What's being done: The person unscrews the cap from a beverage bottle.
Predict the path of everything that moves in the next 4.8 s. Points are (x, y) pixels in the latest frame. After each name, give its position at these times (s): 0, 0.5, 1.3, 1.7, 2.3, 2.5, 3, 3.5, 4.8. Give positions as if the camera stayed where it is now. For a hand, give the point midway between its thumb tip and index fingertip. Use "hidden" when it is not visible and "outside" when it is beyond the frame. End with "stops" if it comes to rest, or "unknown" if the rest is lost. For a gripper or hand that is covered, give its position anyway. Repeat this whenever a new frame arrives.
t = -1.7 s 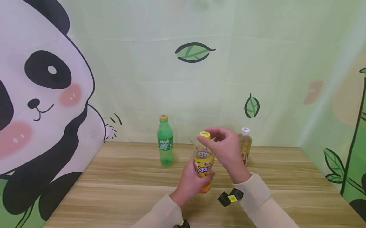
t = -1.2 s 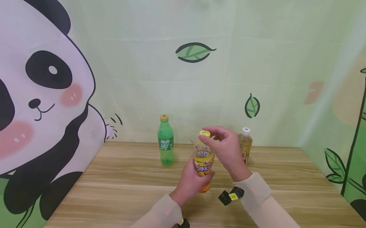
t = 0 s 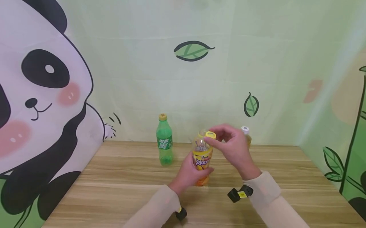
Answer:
yellow-label iced tea bottle: (201, 158) (202, 154) (204, 145) (205, 143) stops
yellow bottle cap: (210, 136) (212, 141) (213, 157) (209, 164) (204, 173) (205, 174) stops
left hand: (205, 154) (206, 150) (204, 141) (205, 140) (204, 139) (204, 140) (203, 140) (203, 141) (199, 137)
right hand: (203, 133) (205, 140) (206, 154) (203, 161) (199, 171) (199, 172) (199, 173) (199, 173) (211, 151)

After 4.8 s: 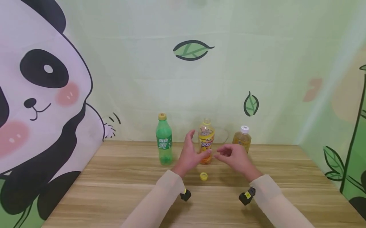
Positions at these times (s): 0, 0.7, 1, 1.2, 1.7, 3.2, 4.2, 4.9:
amber tea bottle with gold and red label: (241, 146) (241, 146) (241, 146) (241, 146) (241, 146) (239, 147) (236, 150) (222, 159)
white bottle cap: (245, 129) (245, 129) (245, 129) (245, 129) (245, 129) (243, 129) (241, 129) (227, 134)
left hand: (199, 137) (216, 142) (226, 148) (230, 148) (230, 143) (233, 145) (233, 147) (221, 153)
right hand: (211, 150) (226, 133) (232, 128) (235, 125) (237, 124) (234, 126) (230, 127) (217, 133)

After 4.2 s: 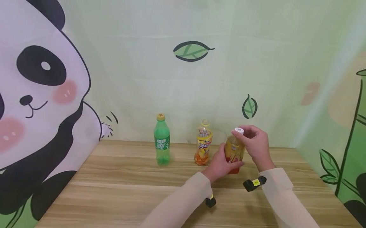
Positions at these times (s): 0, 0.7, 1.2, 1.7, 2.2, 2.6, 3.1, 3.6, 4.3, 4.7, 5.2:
amber tea bottle with gold and red label: (234, 152) (220, 160) (209, 165) (203, 169) (202, 170) (203, 170) (202, 171) (201, 170) stops
white bottle cap: (239, 131) (225, 136) (213, 141) (206, 145) stops
left hand: (231, 149) (220, 155) (210, 158) (205, 162) stops
right hand: (229, 129) (216, 134) (205, 139) (198, 144) (197, 144) (197, 144) (197, 145) (195, 144) stops

